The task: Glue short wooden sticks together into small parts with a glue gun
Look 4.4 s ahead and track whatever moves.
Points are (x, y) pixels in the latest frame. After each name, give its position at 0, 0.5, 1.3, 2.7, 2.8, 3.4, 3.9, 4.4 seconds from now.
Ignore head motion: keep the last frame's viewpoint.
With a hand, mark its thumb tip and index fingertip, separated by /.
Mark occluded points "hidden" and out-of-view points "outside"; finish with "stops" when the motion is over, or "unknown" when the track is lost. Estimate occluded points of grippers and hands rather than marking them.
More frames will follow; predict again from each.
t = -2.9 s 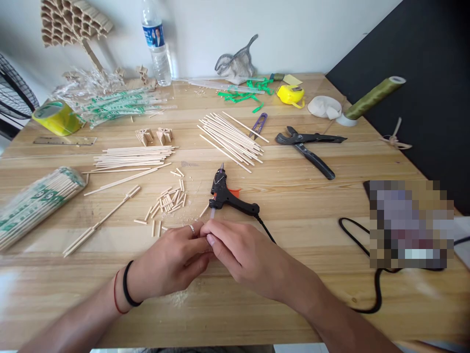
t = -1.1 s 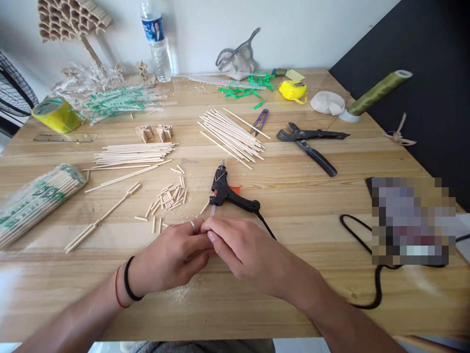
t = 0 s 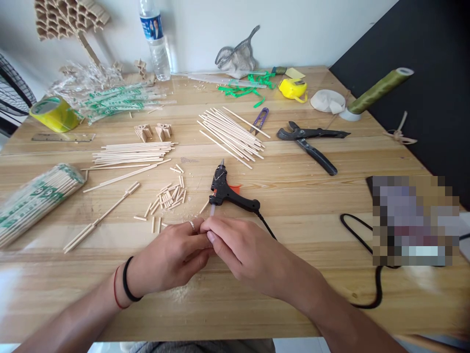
left hand: (203, 247)/(210, 259) (202, 248)/(212, 258) (201, 249)/(211, 259) (201, 250)/(211, 259) (201, 249)/(211, 258) (204, 248)/(215, 257) (203, 244)/(214, 257) (177, 204)/(187, 205)
right hand: (209, 235)/(204, 246) (209, 235)/(205, 246) (209, 235)/(203, 245) (208, 236)/(207, 247) (208, 236)/(207, 247) (208, 233)/(210, 247) (206, 233)/(218, 252) (233, 202)/(226, 188)

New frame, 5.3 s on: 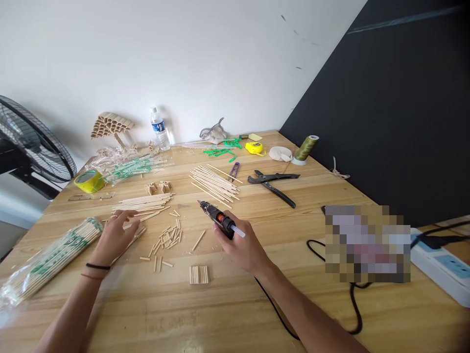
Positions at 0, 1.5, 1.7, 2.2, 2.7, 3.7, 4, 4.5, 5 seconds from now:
black hot glue gun: (220, 219) (208, 232) (208, 232) (211, 220) (208, 225) (206, 225) (207, 226) (203, 233) (203, 231)
small panel of short wooden sticks: (199, 275) (199, 275) (199, 275) (189, 256) (190, 254) (190, 252) (190, 253) (187, 256) (187, 256)
left hand: (140, 219)/(139, 216) (171, 243)/(175, 237) (198, 296)/(200, 265) (183, 262)/(185, 253) (184, 266)/(187, 255) (179, 256)/(183, 255) (179, 256)/(184, 254) (179, 256)/(182, 256) (178, 257)/(181, 259)
right hand: (214, 225)/(222, 232) (205, 240)/(211, 246) (204, 239)/(209, 245) (200, 236)/(204, 237) (195, 248)/(198, 245) (196, 245)/(198, 243) (196, 249)/(198, 240) (192, 255)/(195, 246) (191, 255)/(196, 251)

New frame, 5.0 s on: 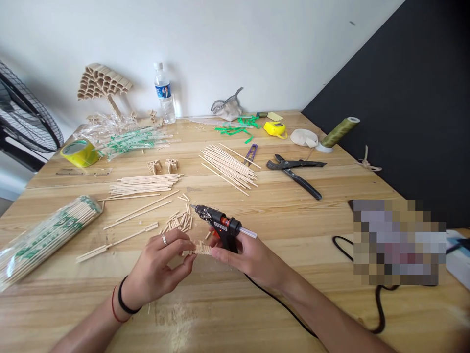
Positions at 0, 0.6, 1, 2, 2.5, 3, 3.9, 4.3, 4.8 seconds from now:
black hot glue gun: (221, 222) (222, 221) (222, 221) (220, 224) (219, 226) (216, 229) stops

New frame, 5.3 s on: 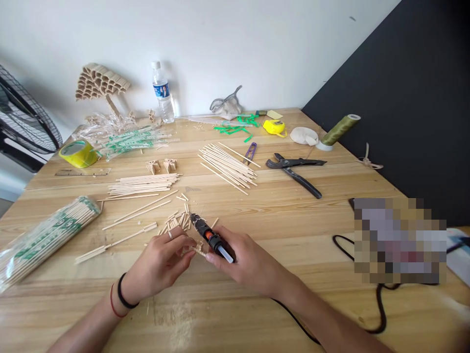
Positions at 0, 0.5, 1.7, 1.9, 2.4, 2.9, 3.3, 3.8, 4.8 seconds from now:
black hot glue gun: (209, 236) (208, 238) (201, 243) (209, 239) (224, 223) (222, 222) (222, 223) (226, 218) (224, 219)
right hand: (207, 255)/(207, 249) (207, 257)/(205, 251) (210, 265)/(202, 253) (210, 255)/(210, 251) (213, 238)/(216, 241) (209, 243)/(211, 243) (208, 251)/(210, 244) (210, 246)/(213, 242) (208, 250)/(211, 239)

